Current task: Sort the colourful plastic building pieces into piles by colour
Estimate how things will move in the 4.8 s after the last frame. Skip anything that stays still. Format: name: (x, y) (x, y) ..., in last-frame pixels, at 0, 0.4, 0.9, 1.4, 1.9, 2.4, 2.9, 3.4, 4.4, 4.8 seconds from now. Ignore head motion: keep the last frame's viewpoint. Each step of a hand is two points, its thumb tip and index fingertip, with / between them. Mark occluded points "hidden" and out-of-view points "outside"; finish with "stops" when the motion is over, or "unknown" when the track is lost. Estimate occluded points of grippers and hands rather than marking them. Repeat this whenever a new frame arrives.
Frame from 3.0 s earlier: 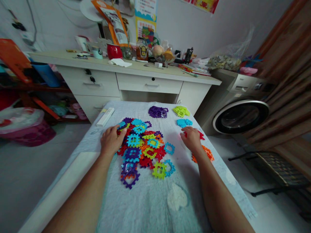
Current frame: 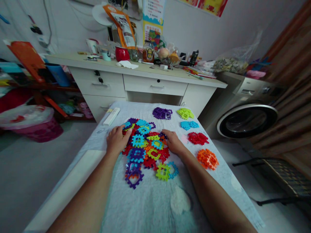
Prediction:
purple plastic building piece: (163, 136) (164, 136) (168, 131) (170, 114) (167, 113) stops
purple plastic frame piece: (152, 125) (152, 125) (152, 125) (152, 125) (152, 125) (152, 125) (152, 125) (156, 120) (162, 118) (158, 115)
right hand: (168, 141)/(161, 133) (168, 142)/(163, 132) (171, 129)/(170, 120) (169, 116)/(172, 111) (169, 117)/(167, 110) (170, 119)/(167, 117) (155, 129)/(151, 122) (158, 120)/(159, 120) (165, 118)/(166, 117) (160, 120)/(157, 118)

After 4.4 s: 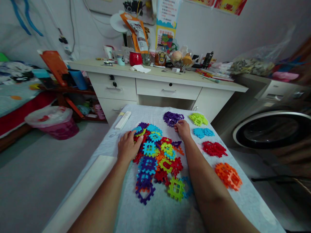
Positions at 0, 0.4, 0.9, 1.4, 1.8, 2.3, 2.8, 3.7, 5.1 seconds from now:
light blue plastic building piece: (158, 131) (158, 131) (157, 129) (160, 127) (178, 123) (206, 128) (204, 132) (204, 132) hidden
light blue plastic building piece: (152, 127) (152, 127) (152, 127) (152, 127) (152, 127) (152, 127) (152, 127) (152, 126) (209, 132)
right hand: (177, 124)/(178, 122) (172, 126)/(169, 124) (160, 133)/(157, 126) (163, 128)/(163, 126) (181, 123)/(179, 122) (212, 129)/(209, 127) (207, 130)/(203, 129) (157, 128)/(154, 126) (216, 133)/(214, 133)

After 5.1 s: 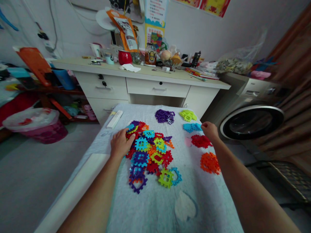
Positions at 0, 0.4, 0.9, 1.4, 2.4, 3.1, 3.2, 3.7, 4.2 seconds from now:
red plastic building piece: (159, 135) (159, 135) (159, 135) (159, 135) (159, 135) (160, 136) (160, 136) (187, 131) (204, 140)

